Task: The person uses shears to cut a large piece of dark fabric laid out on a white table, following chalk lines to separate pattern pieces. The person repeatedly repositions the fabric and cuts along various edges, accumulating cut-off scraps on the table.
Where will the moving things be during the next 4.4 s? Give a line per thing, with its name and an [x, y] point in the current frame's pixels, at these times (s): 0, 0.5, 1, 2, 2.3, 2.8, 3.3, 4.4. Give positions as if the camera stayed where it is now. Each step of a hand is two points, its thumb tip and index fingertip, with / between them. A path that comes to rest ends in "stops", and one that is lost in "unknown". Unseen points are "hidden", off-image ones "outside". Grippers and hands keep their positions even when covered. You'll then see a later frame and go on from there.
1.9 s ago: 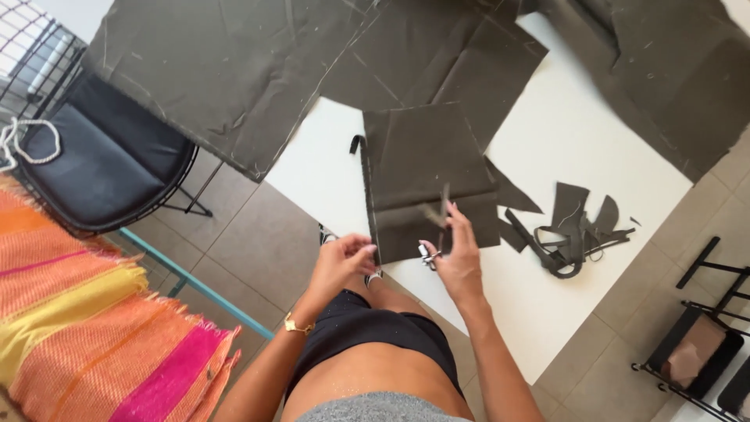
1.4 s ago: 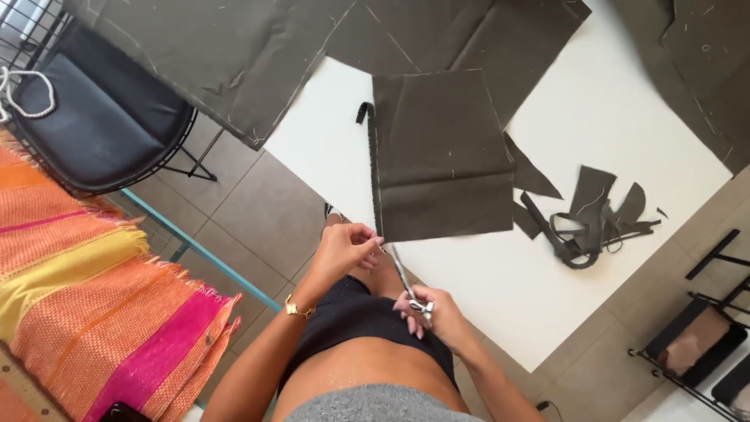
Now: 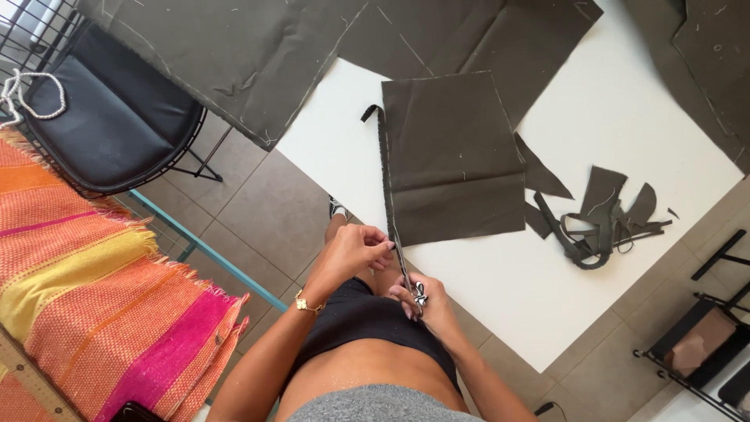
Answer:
metal shears: [409, 281] [406, 274] [403, 267] [404, 249] [402, 245] [401, 235] [402, 223] [399, 202]
small rectangular dark fabric panel: [454, 158] [450, 162] [444, 165] [441, 164] [440, 164] [441, 165] stops
left hand: [393, 251]/[393, 251] [390, 253]/[391, 254] [388, 254]/[388, 256] [388, 255]/[391, 257] [386, 254]/[389, 257] [388, 257]/[389, 259] [389, 263]/[390, 264] [391, 268]/[391, 269]
right hand: [389, 286]/[396, 294] [386, 278]/[395, 288] [382, 272]/[392, 285] [384, 256]/[394, 272] [383, 250]/[393, 266] [380, 240]/[388, 255] [380, 230]/[387, 244] [381, 211]/[390, 226]

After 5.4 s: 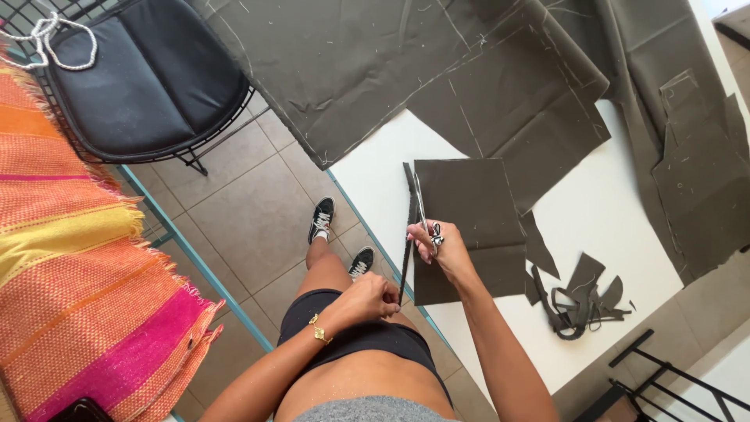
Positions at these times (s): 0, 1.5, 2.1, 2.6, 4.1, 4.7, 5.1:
metal shears: [425, 220] [425, 203] [602, 357] [582, 305] hidden hidden [497, 283]
small rectangular dark fabric panel: [471, 229] [471, 229] [471, 229] [471, 229] [733, 236] [721, 191] [721, 191]
thin dark fabric strip: [409, 232] [405, 235] [566, 325] [556, 296] [555, 279] stops
left hand: [395, 309]/[394, 310] [393, 312]/[391, 312] [588, 332]/[594, 327] [552, 292]/[596, 271] outside [634, 229]/[658, 205] [318, 243]/[318, 224]
right hand: [407, 226]/[411, 239] [406, 209]/[414, 223] [579, 336]/[579, 327] [556, 307]/[602, 295] unknown

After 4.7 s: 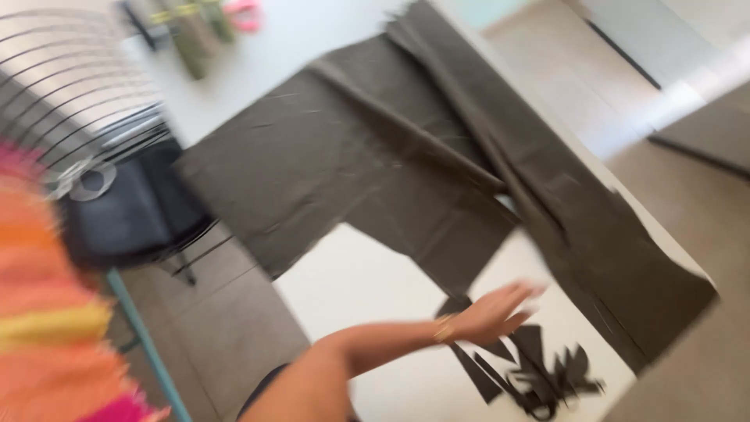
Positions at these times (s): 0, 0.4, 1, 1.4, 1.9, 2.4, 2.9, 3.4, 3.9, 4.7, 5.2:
metal shears: hidden [450, 380] [361, 333] [301, 332] [253, 315] [244, 303] [244, 306] [245, 310] [251, 306] [261, 296] [268, 284]
large chalk-marked dark fabric: [375, 170] [375, 170] [375, 170] [368, 171] [358, 174] [351, 185] [349, 192] [349, 193] [347, 188] [349, 187] [352, 183]
left hand: [531, 307]/[544, 283] [244, 329]/[247, 311] [246, 261]/[251, 255] [251, 229]/[247, 248] [270, 256]/[260, 277] [271, 265]/[263, 276] [274, 269]/[270, 279] [272, 271]/[268, 281] [270, 267]/[264, 279] [271, 266]/[265, 280] [269, 265]/[258, 276]

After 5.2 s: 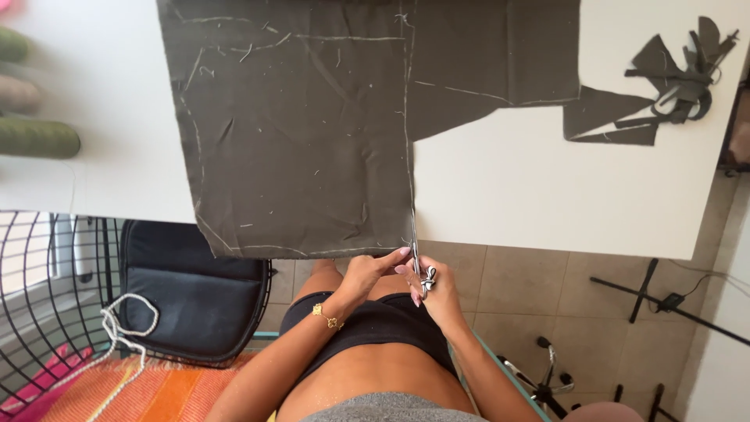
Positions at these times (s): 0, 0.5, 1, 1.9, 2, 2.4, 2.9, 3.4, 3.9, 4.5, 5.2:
metal shears: [418, 263] [417, 252] [414, 239] [416, 223] [416, 223] [416, 218] [415, 203] [411, 196] [417, 194] [418, 206] [419, 209]
large chalk-marked dark fabric: [366, 94] [364, 79] [367, 65] [365, 57] [364, 56] [364, 58] [365, 60] [363, 58] [370, 63] [384, 80] [382, 66]
left hand: [410, 253]/[400, 264] [380, 303]/[396, 256] [389, 274]/[392, 264] [362, 280]/[399, 250] [358, 281]/[397, 250] [359, 289]/[398, 252] [362, 290]/[399, 255] [363, 288]/[399, 257] [372, 285]/[400, 264] [403, 292]/[403, 298] [287, 352]/[334, 325]
right hand: [397, 266]/[409, 279] [396, 255]/[406, 271] [391, 245]/[403, 260] [391, 229]/[409, 246] [392, 228]/[410, 246] [391, 219]/[408, 238] [390, 207]/[402, 224] [392, 196]/[406, 214] [396, 196]/[413, 219] [397, 203]/[405, 226] [396, 208]/[415, 235]

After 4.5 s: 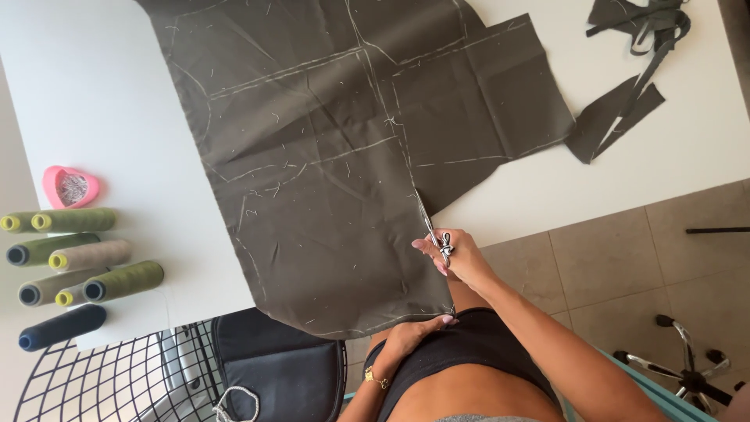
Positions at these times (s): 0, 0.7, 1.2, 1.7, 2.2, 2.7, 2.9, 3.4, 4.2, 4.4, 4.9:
metal shears: [435, 236] [436, 238] [436, 236] [433, 229] [429, 214] [425, 204] [425, 201] [424, 190] [416, 175] [416, 173] [415, 161]
large chalk-marked dark fabric: [366, 148] [360, 139] [356, 132] [356, 134] [357, 133] [358, 132] [359, 129] [362, 128] [353, 129] [353, 130] [340, 135]
left hand: [450, 317]/[454, 322] [360, 401]/[395, 365] [454, 283]/[449, 253] [456, 284]/[449, 253] [455, 286]/[450, 251] [455, 287]/[452, 250] [455, 286]/[453, 250] [457, 287]/[454, 250] [455, 289]/[452, 253] [452, 290]/[451, 254] [446, 281]/[449, 250]
right hand: [416, 240]/[431, 256] [415, 244]/[441, 262] [415, 242]/[443, 259] [412, 233]/[444, 248] [407, 218]/[423, 236] [404, 207]/[422, 226] [403, 203]/[417, 223] [401, 189]/[418, 211] [392, 175]/[409, 193] [391, 176]/[410, 194] [403, 166]/[417, 186]

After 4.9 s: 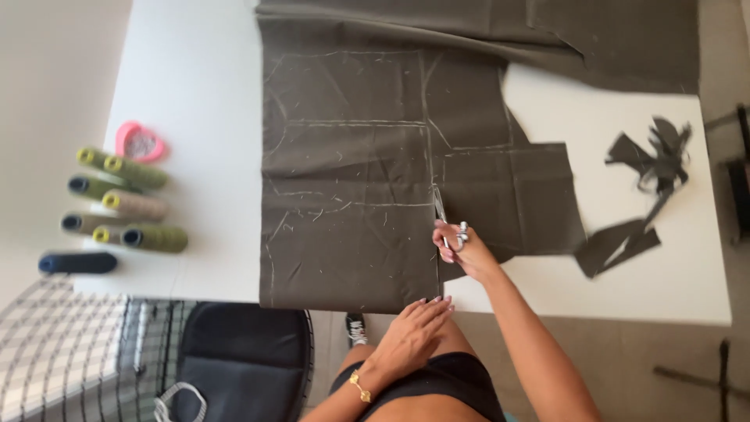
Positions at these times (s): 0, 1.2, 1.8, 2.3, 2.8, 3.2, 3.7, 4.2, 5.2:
metal shears: [445, 223] [465, 200] [458, 203] [452, 203] [443, 203] [436, 203] [418, 204] [412, 204] [394, 203]
large chalk-marked dark fabric: [393, 182] [403, 184] [393, 190] [395, 194] stops
left hand: [442, 335]/[453, 307] [469, 261]/[442, 236] [466, 263]/[440, 238] [465, 264]/[439, 240] stops
right hand: [435, 223]/[440, 244] [475, 220]/[479, 213] [465, 222]/[470, 216] [459, 221]/[463, 216] [450, 221]/[455, 216] [442, 220]/[447, 214] [425, 221]/[434, 216] [419, 219]/[427, 212] [397, 219]/[408, 215]

